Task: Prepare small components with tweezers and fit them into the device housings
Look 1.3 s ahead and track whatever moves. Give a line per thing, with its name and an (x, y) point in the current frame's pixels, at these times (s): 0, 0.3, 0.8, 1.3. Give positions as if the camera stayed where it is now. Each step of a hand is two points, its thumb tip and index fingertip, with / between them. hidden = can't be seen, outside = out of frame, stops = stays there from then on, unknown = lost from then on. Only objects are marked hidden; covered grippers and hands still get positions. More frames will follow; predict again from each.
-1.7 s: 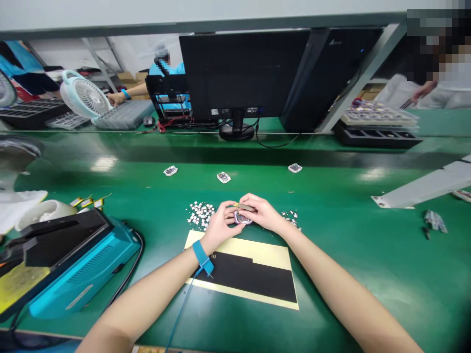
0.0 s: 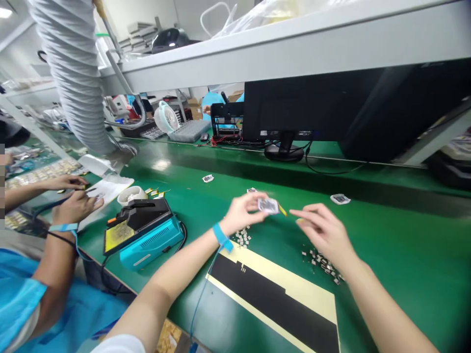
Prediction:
white-tipped tweezers: (362, 224) (402, 220) (399, 221) (420, 245)
white device housing with attached battery: (269, 205) (223, 186) (219, 185) (217, 184)
left hand: (266, 213)/(264, 196) (227, 188)/(224, 179) (220, 191)/(215, 178) (241, 198)/(251, 188)
right hand: (301, 222)/(292, 215) (367, 208)/(362, 217) (364, 209)/(360, 217) (452, 204)/(454, 246)

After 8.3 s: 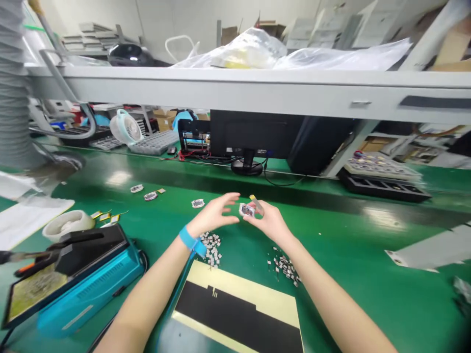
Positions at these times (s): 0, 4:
white-tipped tweezers: (258, 206) (299, 285)
white device housing with circuit board: (247, 209) (273, 272)
left hand: (239, 219)/(242, 194) (282, 302)/(270, 270)
right hand: (247, 218)/(249, 208) (318, 319)/(337, 331)

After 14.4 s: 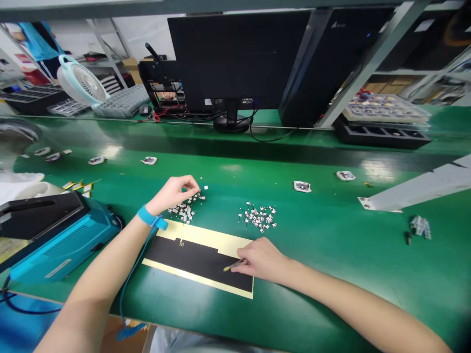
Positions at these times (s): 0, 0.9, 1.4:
left hand: (197, 190)/(197, 192) (204, 195)/(209, 195) (209, 205)/(214, 205)
right hand: (235, 266)/(249, 265) (236, 264)/(233, 255) (239, 263)/(233, 252)

